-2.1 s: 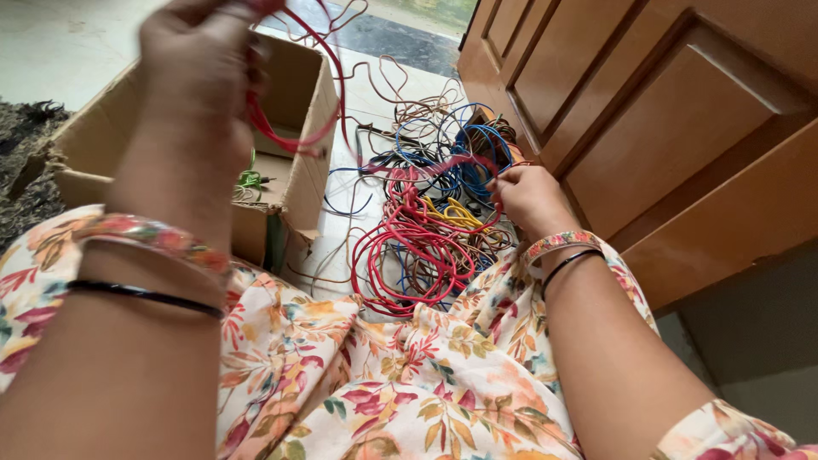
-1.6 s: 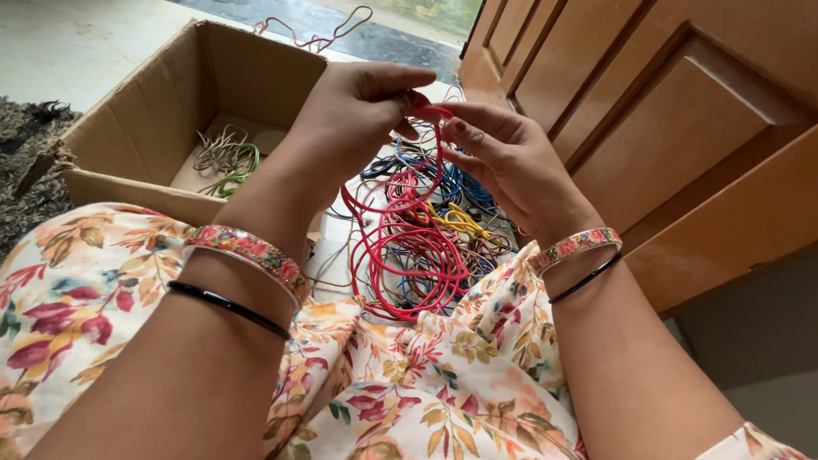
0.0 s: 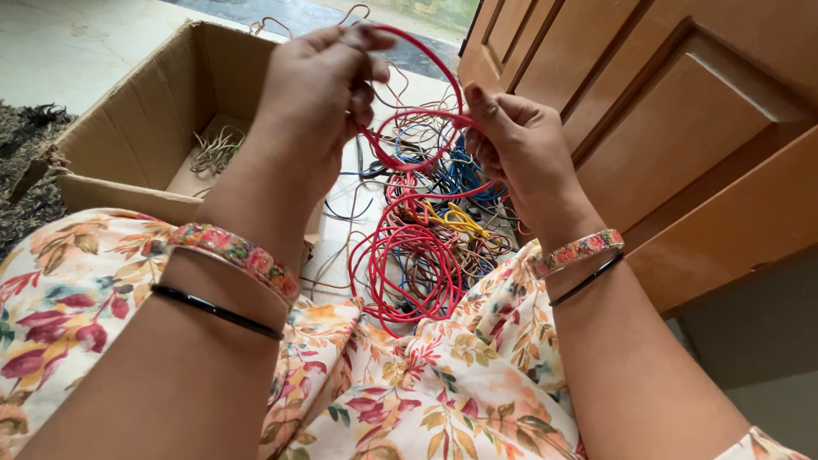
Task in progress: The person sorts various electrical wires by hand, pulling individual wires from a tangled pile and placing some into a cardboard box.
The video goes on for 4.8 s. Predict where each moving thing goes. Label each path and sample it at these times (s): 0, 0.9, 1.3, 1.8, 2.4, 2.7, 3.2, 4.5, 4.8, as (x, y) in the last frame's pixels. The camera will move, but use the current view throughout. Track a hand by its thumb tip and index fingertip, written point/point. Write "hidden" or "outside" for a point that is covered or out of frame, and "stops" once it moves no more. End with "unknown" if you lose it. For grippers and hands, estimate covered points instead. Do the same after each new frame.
long red electrical wire: (419, 166) (413, 168) (408, 149) (411, 149) (413, 187) (426, 206) (394, 233) (405, 241) (406, 221)
left hand: (365, 38)/(386, 45) (368, 34)/(389, 42) (325, 24)/(346, 33) (339, 48)/(350, 47) (289, 41)/(293, 49) outside/(251, 5) (432, 83)/(448, 113) (409, 1)/(409, 24) outside
right hand: (478, 94)/(466, 123) (458, 113)/(465, 130) (429, 148)/(424, 148) (436, 136)/(427, 132) (519, 102)/(508, 115) (522, 125)/(514, 142) (462, 108)/(434, 120) (419, 156)/(402, 151) (412, 182)/(403, 174)

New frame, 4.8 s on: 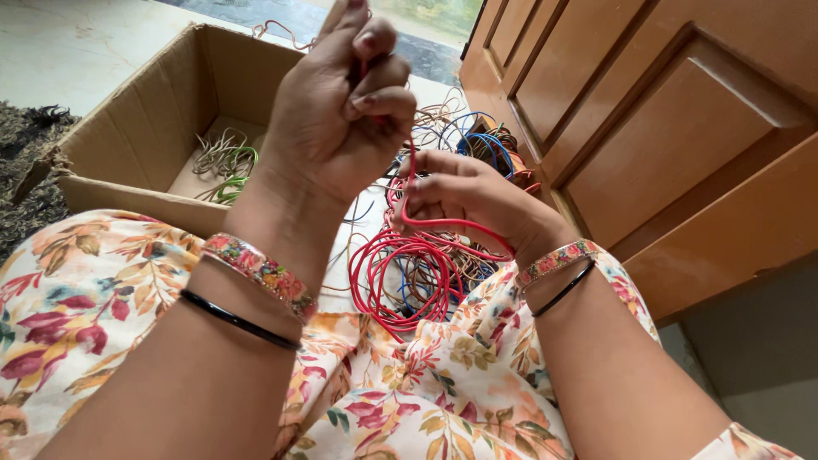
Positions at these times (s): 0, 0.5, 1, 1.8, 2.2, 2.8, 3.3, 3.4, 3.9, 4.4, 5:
long red electrical wire: (409, 222) (436, 222) (425, 220) (404, 175) (391, 208) (408, 217) (401, 216) (402, 216) (409, 217) (407, 218) (423, 220)
left hand: outside (396, 58)/(415, 24) (472, 136)/(534, 135) (191, 48)/(204, 42) (292, 84)/(291, 75) (434, 128)/(446, 144) (414, 150)/(423, 160) (420, 149)/(434, 162) (422, 122)/(433, 136) (414, 118)/(431, 145) (441, 98)/(444, 133)
right hand: (415, 184)/(405, 176) (469, 176)/(473, 158) (431, 201)/(425, 196) (438, 181)/(427, 173) (450, 174)/(438, 169) (433, 151)/(440, 153) (418, 180)/(410, 171) (420, 165)/(419, 157) (457, 171)/(452, 164) (470, 122)/(458, 144) (498, 88)/(466, 116)

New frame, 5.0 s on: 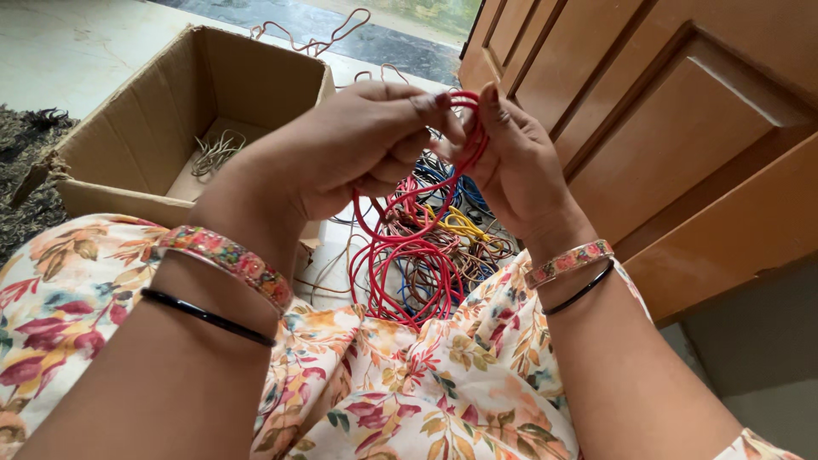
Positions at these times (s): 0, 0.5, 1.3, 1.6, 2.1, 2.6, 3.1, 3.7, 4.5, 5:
long red electrical wire: (422, 224) (421, 193) (416, 185) (406, 156) (296, 175) (388, 199) (416, 198) (427, 200) (394, 139) (386, 105)
left hand: (440, 101)/(443, 136) (404, 65)/(425, 96) (383, 19)/(403, 55) outside/(322, 17) outside (371, 89)/(371, 96) (431, 143)/(450, 152) (427, 82)/(427, 113) outside/(262, 28) outside/(202, 34)
right hand: (497, 90)/(465, 119) (468, 101)/(456, 57) (432, 150)/(423, 151) (420, 149)/(410, 165) (425, 175)/(417, 165) (411, 171)/(402, 160) (477, 125)/(482, 110) (486, 108)/(452, 124) (427, 171)/(422, 180) (461, 142)/(457, 151)

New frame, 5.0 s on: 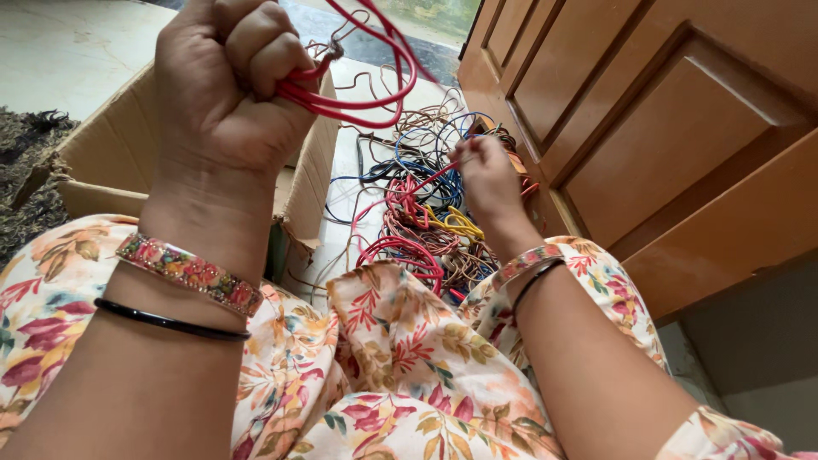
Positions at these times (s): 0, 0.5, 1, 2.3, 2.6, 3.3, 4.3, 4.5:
long red electrical wire: (383, 105) (343, 69) (306, 71) (396, 144) (423, 164) (422, 199) (323, 108) (304, 92)
left hand: outside/(199, 35) (186, 15)/(163, 48) (119, 16)/(102, 53) (406, 116)/(407, 138) (427, 144)/(431, 171) (459, 84)/(452, 140) outside/(168, 15) outside
right hand: (459, 141)/(455, 150) (493, 104)/(496, 92) (442, 160)/(442, 186) (410, 183)/(406, 173) (447, 156)/(446, 142) (480, 104)/(464, 99) (387, 195)/(382, 207) (375, 176)/(370, 192)

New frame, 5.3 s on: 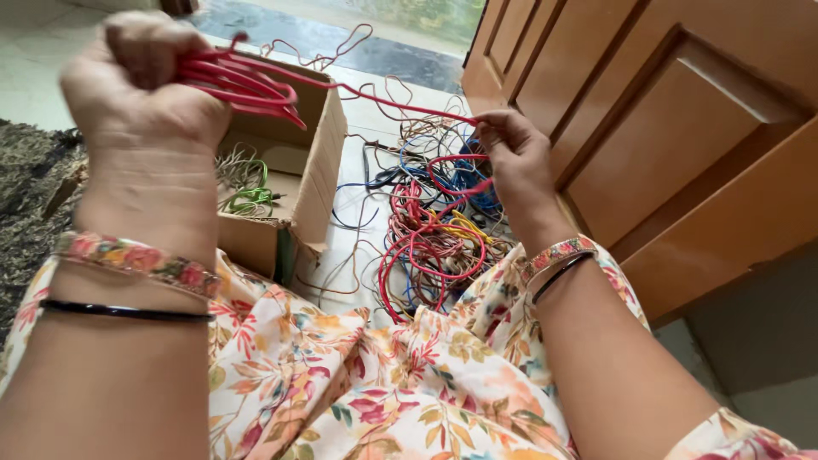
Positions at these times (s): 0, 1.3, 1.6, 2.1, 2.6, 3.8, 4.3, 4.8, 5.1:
long red electrical wire: (284, 92) (392, 203) (403, 226) (396, 196) (335, 155) (324, 193) (431, 205) (458, 164) (472, 165)
left hand: (129, 10)/(117, 53) (405, 148)/(405, 168) (435, 133)/(409, 182) (382, 86)/(385, 126) (257, 3)/(254, 34) (241, 49)/(266, 69) (446, 76)/(438, 131) outside/(483, 57) outside/(523, 11)
right hand: (479, 127)/(470, 123) (408, 157)/(441, 144) (422, 153)/(444, 147) (425, 174)/(421, 130) (420, 198)/(423, 207) (465, 139)/(457, 139) (455, 106)/(471, 97) (525, 6)/outside outside

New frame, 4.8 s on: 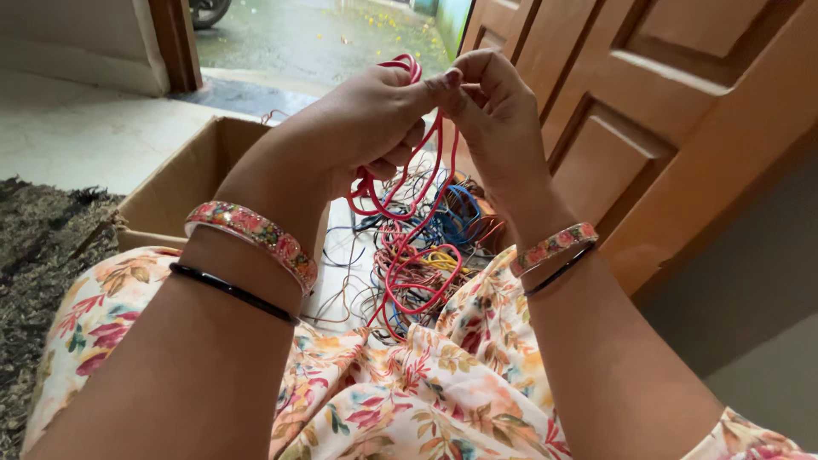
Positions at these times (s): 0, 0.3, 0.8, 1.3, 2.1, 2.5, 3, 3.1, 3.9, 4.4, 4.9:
long red electrical wire: (409, 192) (416, 189) (418, 184) (395, 189) (401, 162) (400, 172) (379, 179) (383, 176) (340, 118) (283, 124) (215, 97)
left hand: (446, 75)/(416, 118) (458, 37)/(431, 91) (462, 20)/(412, 80) (436, 36)/(406, 90) outside/(373, 23) outside/(385, 40) (369, 3)/(360, 56) (369, 2)/(359, 51) outside/(241, 14) (144, 9)/(186, 50) (58, 10)/(91, 39)
right hand: (440, 86)/(447, 80) (461, 61)/(454, 78) (462, 52)/(447, 74) (438, 60)/(426, 81) (429, 26)/(400, 50) (441, 36)/(408, 59) (417, 26)/(383, 62) (424, 29)/(387, 62) (389, 166)/(379, 171) (397, 198)/(393, 213) (443, 198)/(444, 201)

